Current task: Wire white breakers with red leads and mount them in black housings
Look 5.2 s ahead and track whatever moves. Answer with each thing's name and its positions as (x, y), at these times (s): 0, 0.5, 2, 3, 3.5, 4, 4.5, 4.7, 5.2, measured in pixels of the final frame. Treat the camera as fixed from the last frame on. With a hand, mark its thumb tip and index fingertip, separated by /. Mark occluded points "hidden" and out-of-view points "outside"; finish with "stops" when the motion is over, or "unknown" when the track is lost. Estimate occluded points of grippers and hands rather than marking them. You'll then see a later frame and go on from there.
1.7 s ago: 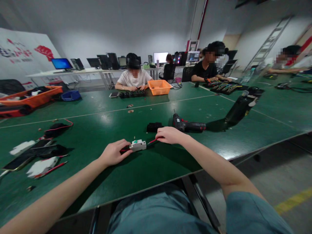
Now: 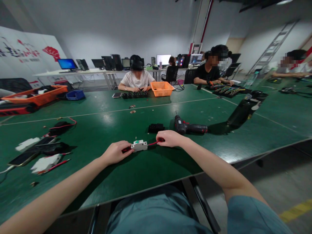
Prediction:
left hand: (132, 150)/(133, 148) (133, 150)/(133, 148) (132, 150)/(133, 148) (127, 142)/(130, 142) (109, 133)/(106, 131) (112, 134)/(108, 130) stops
right hand: (159, 143)/(159, 142) (158, 142)/(159, 141) (157, 145)/(156, 142) (155, 143)/(153, 138) (172, 120)/(173, 119) (175, 120)/(176, 117) stops

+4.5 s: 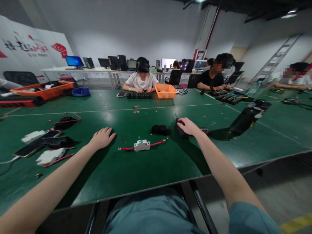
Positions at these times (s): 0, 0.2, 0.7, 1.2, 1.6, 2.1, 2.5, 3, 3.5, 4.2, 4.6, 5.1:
white breaker with red leads: (142, 146) (142, 146) (142, 146) (142, 146) (142, 146) (142, 146) (147, 145) (151, 146) stops
black and red cordless drill: (186, 132) (186, 132) (186, 132) (186, 132) (187, 133) (181, 131) (180, 134) (167, 156) (161, 161) (170, 160) (174, 157) (192, 128)
left hand: (115, 135)/(112, 130) (115, 135)/(112, 130) (115, 135)/(112, 130) (115, 134)/(112, 130) (114, 135)/(112, 131) (138, 145)/(139, 140) (151, 149)/(151, 134) (148, 148)/(149, 141) (148, 148)/(148, 146) (148, 148)/(148, 145) (147, 148)/(147, 146) (151, 147)/(150, 146)
right hand: (178, 124)/(178, 122) (178, 124)/(177, 122) (178, 124)/(177, 122) (178, 124)/(177, 122) (184, 128)/(180, 124) (186, 136)/(187, 129) (189, 137)/(192, 132) (187, 154)/(181, 159) (172, 167)/(172, 167) (174, 167)/(173, 168) (176, 164)/(175, 164) (187, 134)/(191, 133)

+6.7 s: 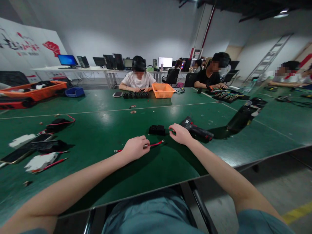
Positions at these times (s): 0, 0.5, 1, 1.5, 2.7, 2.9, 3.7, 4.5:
black plastic housing: (157, 130) (159, 131) (163, 130) (166, 132) (168, 136) stops
right hand: (170, 133)/(168, 130) (163, 135)/(161, 128) (167, 137)/(166, 127) (173, 128)/(168, 127) (168, 140)/(164, 133) (170, 142)/(164, 134) (168, 145)/(164, 136) (168, 144)/(163, 135)

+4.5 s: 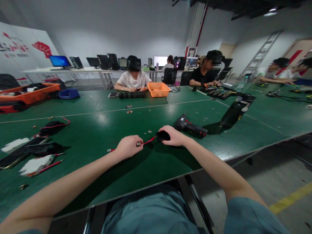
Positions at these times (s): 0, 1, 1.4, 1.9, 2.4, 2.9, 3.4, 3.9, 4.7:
white breaker with red leads: (139, 144) (139, 146) (141, 145) (142, 143) (146, 142) stops
right hand: (164, 142)/(159, 134) (162, 146)/(156, 138) (162, 146)/(157, 138) (161, 146)/(156, 138) (161, 146)/(156, 138) (161, 147)/(156, 136) (172, 127)/(170, 126) (168, 130)/(167, 130) (161, 137)/(161, 136)

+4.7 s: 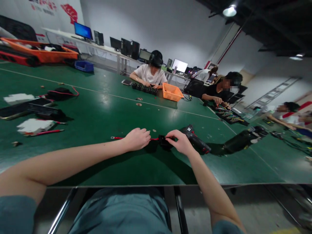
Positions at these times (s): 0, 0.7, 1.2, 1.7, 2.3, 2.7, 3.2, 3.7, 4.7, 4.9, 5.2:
black and red cordless drill: (195, 139) (195, 139) (195, 139) (200, 136) (209, 132) (216, 145) (209, 145) (204, 143) stops

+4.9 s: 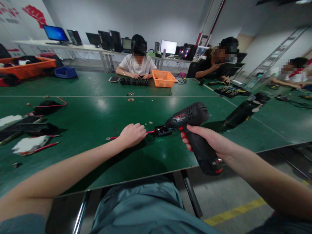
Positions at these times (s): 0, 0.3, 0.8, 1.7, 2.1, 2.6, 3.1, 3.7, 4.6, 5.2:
black and red cordless drill: (192, 124) (192, 125) (192, 124) (184, 130) (199, 121) (188, 120) (187, 121) (193, 122) stops
right hand: (184, 126)/(183, 134) (185, 126)/(184, 135) (184, 126)/(184, 134) (175, 131)/(176, 140) (192, 121)/(188, 130) (188, 126)/(195, 124) (188, 125)/(191, 120) (162, 139)/(162, 128) stops

